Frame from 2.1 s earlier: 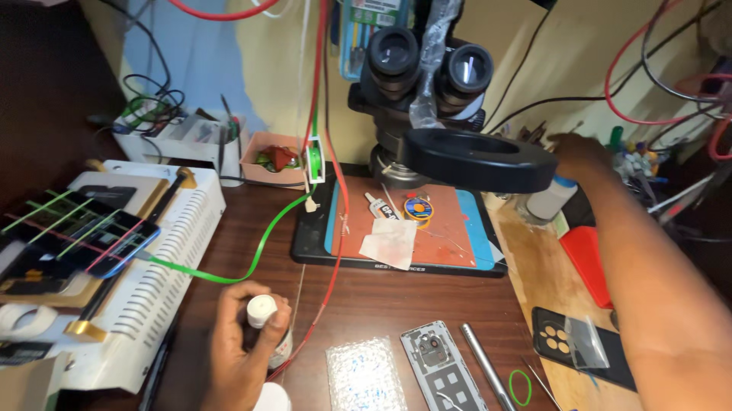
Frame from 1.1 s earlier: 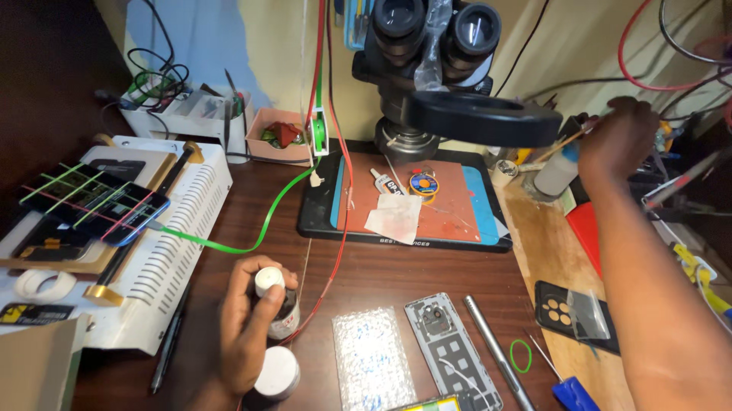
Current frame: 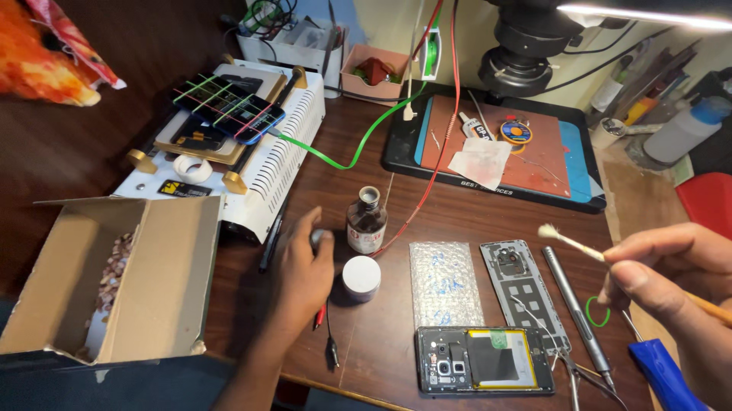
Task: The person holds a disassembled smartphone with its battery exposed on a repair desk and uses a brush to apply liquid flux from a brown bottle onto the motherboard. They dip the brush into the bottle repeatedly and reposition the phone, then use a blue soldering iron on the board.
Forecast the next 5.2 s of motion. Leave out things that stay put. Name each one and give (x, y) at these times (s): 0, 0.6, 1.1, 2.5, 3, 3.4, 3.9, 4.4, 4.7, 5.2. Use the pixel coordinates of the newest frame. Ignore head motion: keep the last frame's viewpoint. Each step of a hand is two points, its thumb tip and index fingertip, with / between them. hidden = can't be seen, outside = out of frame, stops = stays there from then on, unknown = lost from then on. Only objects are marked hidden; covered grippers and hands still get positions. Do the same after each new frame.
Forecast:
brown glass bottle: (366, 224) (399, 210) (400, 215) (388, 224) (389, 230) (403, 262) (416, 278) (420, 267) (417, 252) (407, 245)
small white bottle cap: (319, 237) hidden hidden hidden (324, 220) stops
long orange-handled brush: (652, 284) (640, 309) (618, 319) (630, 355) (617, 351) (615, 345) (616, 324) (624, 336) (631, 359) (636, 364)
left hand: (332, 226)/(318, 204) (398, 230)/(402, 178) (386, 233)/(403, 176) (381, 245)/(392, 196) (421, 260)/(378, 202) (448, 291)/(392, 226) (464, 305)/(423, 241) (423, 265)/(432, 230) (433, 247)/(431, 223) (450, 245)/(418, 224)
right hand: (627, 272)/(620, 259) (613, 305)/(589, 290) (547, 301)/(536, 281) (523, 319)/(520, 298) (547, 325)/(541, 307) (565, 323)/(557, 307) (614, 321)/(611, 302) (626, 334)/(619, 315) (600, 345)/(602, 325) (587, 342)/(596, 326)

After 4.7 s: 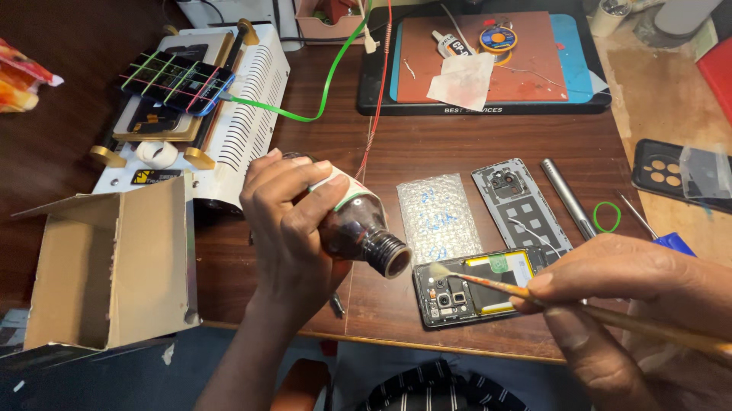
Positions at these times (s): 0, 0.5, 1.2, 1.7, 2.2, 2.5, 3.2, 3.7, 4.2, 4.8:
brown glass bottle: (348, 217) (325, 213) (329, 213) (339, 202) (343, 202) (348, 199) (369, 161) (393, 160) (365, 158) (365, 158)
long orange-handled brush: (595, 312) (598, 319) (585, 336) (559, 282) (547, 215) (546, 184) (650, 174) (584, 198) (577, 179) (593, 180)
opened smartphone with exposed battery: (480, 288) (480, 288) (480, 288) (480, 288) (480, 288) (480, 288) (480, 288) (480, 288) (480, 288) (479, 255)
left hand: (371, 207)/(338, 183) (384, 202)/(310, 189) (385, 196)/(314, 198) (390, 192)/(324, 185) (386, 188)/(329, 181) (379, 184)/(333, 177) (432, 180)/(356, 129) (432, 175)/(382, 144) (417, 183)/(351, 143) (436, 265)/(421, 203)
right hand: (559, 297)/(556, 275) (542, 295)/(545, 278) (533, 318)/(534, 289) (483, 272)/(482, 246) (483, 231)/(484, 224) (492, 193)/(489, 214) (716, 188)/(670, 203) (576, 195)/(567, 199) (554, 190)/(546, 191) (554, 195)/(549, 194)

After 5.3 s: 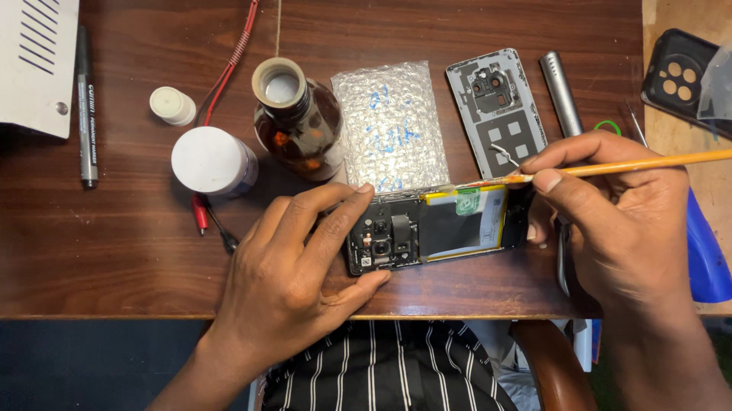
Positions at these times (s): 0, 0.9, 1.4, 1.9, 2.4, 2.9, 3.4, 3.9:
long orange-handled brush: (606, 169) (631, 174) (644, 175) (652, 186) (675, 198) (662, 286) (650, 336) (614, 366)
opened smartphone with exposed battery: (437, 227) (421, 234) (414, 237) (412, 242) (409, 245) (404, 249) (401, 255) (399, 259)
left hand: (380, 280)/(364, 193) (363, 277)/(345, 198) (359, 282)/(341, 205) (355, 286)/(337, 212) (355, 293)/(337, 217) (350, 296)/(328, 221) (346, 301)/(322, 228) (343, 307)/(319, 233)
right hand: (541, 175)/(537, 168) (562, 183)/(556, 178) (579, 179)/(570, 171) (588, 188)/(581, 181) (608, 194)/(603, 189) (589, 254)/(586, 248) (568, 270)/(576, 265) (542, 293)/(553, 286)

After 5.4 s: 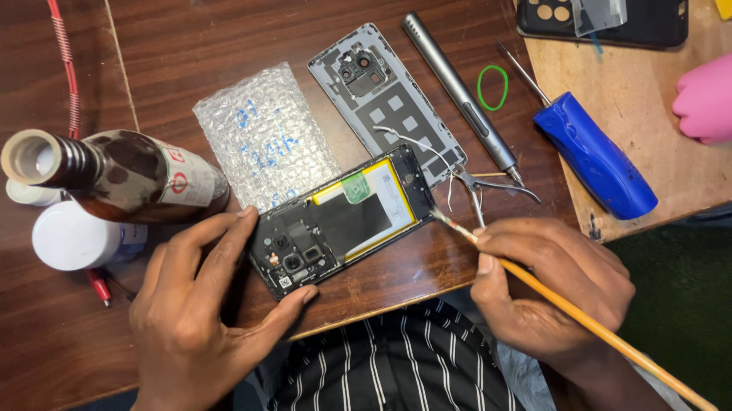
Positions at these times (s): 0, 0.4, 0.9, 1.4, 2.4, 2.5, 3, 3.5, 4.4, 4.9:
brown glass bottle: (128, 176) (128, 176) (128, 176) (182, 184) (158, 230) (154, 237) (225, 255) (239, 239) (265, 212) (228, 151)
long orange-handled brush: (578, 314) (561, 314) (590, 218) (540, 210) (508, 331) (502, 316) (509, 289) (506, 260) (518, 232) (535, 195)
opened smartphone with exposed battery: (342, 220) (349, 217) (362, 224) stops
left hand: (303, 287)/(246, 214) (306, 274)/(252, 206) (207, 216)/(41, 203) (243, 193)/(141, 131) (210, 251)/(103, 250) (206, 253)/(81, 260) (292, 234)/(185, 205) (307, 238)/(205, 195) (251, 244)/(227, 164) (179, 175)/(196, 94)
right hand: (483, 247)/(489, 241) (476, 248)/(484, 243) (550, 219)/(543, 212) (541, 218)/(537, 215) (487, 318)/(509, 303) (476, 304)/(511, 291) (505, 286)/(511, 266) (492, 253)/(496, 238) (499, 221)/(500, 206) (410, 184)/(408, 170)

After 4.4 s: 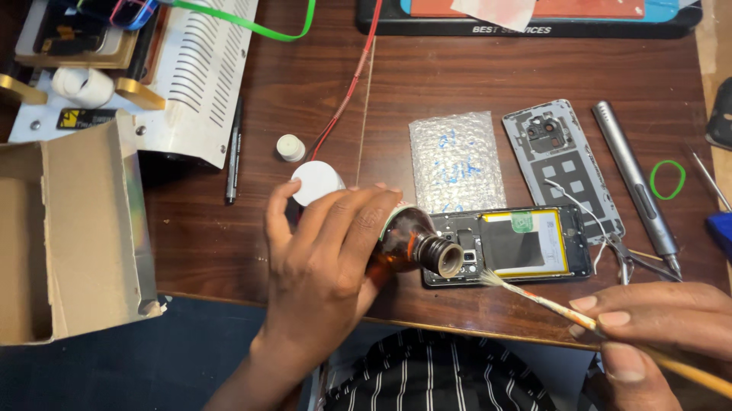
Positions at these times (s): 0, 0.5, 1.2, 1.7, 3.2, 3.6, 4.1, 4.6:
brown glass bottle: (398, 237) (391, 184) (406, 168) (406, 171) (374, 148) stops
long orange-handled brush: (629, 341) (667, 310) (662, 269) (689, 230) (545, 151) (549, 145) (583, 139) (626, 157)
opened smartphone with exposed battery: (507, 245) (507, 245) (507, 245) (507, 245) (507, 245) (507, 245) (496, 233) (494, 230)
left hand: (374, 258)/(392, 193) (352, 190)/(394, 141) (393, 170)/(413, 126) (392, 176)/(411, 130) (336, 224)/(306, 214) (391, 250)/(365, 202) (431, 275)/(406, 189) (431, 271)/(406, 196)
right hand: (609, 324)/(615, 310) (543, 259)/(546, 248) (533, 235)/(534, 221) (536, 217)/(541, 211) (496, 172)/(494, 175) (500, 169)/(496, 169) (522, 169)/(518, 169) (559, 176)/(554, 169)

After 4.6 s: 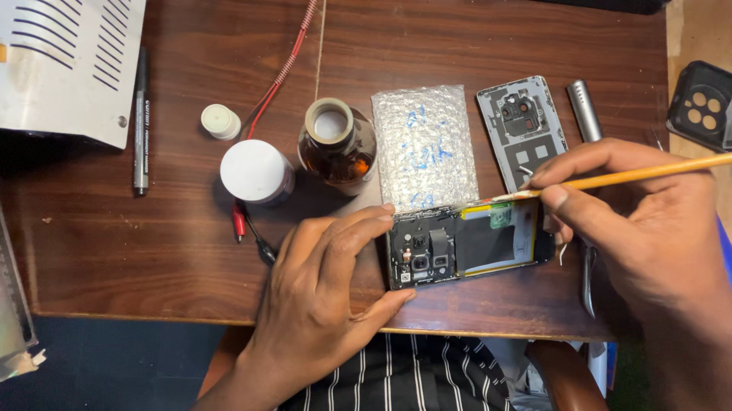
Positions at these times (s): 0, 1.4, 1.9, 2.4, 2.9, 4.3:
long orange-handled brush: (623, 177) (703, 199) (724, 215) (729, 222) outside (729, 327)
left hand: (407, 298)/(382, 218) (412, 297)/(384, 232) (414, 299)/(386, 238) (417, 300)/(388, 242) (418, 301)/(389, 244) (410, 305)/(382, 223)
right hand: (548, 190)/(542, 181) (638, 204)/(637, 191) (636, 215)/(638, 212) (645, 221)/(647, 212) (661, 221)/(664, 218) (625, 295)/(624, 284)

